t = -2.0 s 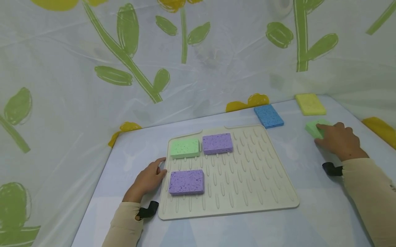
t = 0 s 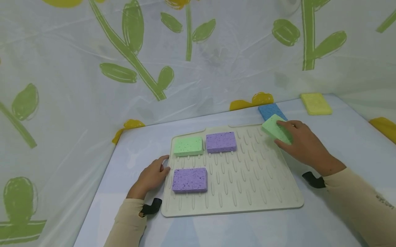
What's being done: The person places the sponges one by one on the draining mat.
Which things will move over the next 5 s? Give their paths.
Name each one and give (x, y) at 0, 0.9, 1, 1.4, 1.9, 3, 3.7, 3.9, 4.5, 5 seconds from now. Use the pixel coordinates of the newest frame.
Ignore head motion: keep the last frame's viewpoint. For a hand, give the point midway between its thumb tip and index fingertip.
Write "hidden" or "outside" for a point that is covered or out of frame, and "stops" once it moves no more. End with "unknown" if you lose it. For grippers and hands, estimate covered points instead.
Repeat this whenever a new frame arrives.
green sponge: (277, 130) (243, 152) (240, 157) (233, 169) (230, 177) stops
right hand: (277, 133) (241, 158) (239, 162) (231, 175) (227, 182) (228, 177) (256, 134) (264, 125) (268, 116) (266, 116)

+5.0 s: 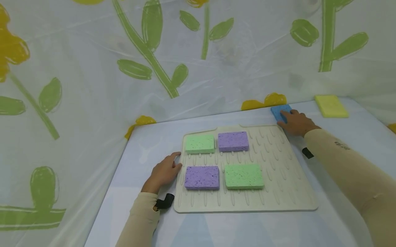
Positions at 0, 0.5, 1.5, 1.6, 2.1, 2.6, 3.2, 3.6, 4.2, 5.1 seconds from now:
blue sponge: (285, 115) (284, 115) (284, 116) (284, 116) (286, 118) (288, 122) (295, 126) (287, 126) (275, 136) (267, 139)
right hand: (280, 117) (279, 116) (282, 119) (282, 120) (284, 123) (287, 128) (297, 128) (288, 129) (274, 139) (268, 139)

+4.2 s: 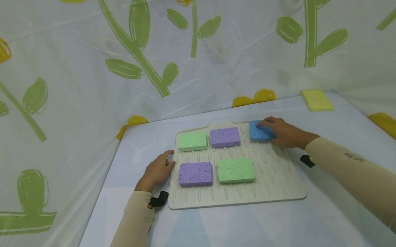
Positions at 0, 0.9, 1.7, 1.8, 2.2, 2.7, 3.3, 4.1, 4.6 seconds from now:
right hand: (264, 133) (258, 134) (259, 130) (262, 127) (273, 119) (291, 114) (305, 109) (311, 111) unknown

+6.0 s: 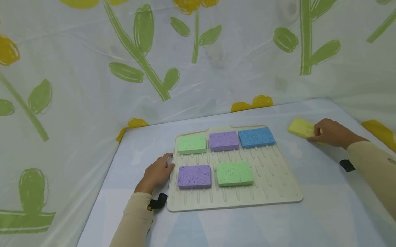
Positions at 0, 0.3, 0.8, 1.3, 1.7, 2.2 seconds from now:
yellow sponge: (305, 130) (300, 133) (297, 138) (288, 146) (277, 154) hidden
right hand: (313, 140) (309, 143) (308, 150) (301, 159) (290, 166) unknown

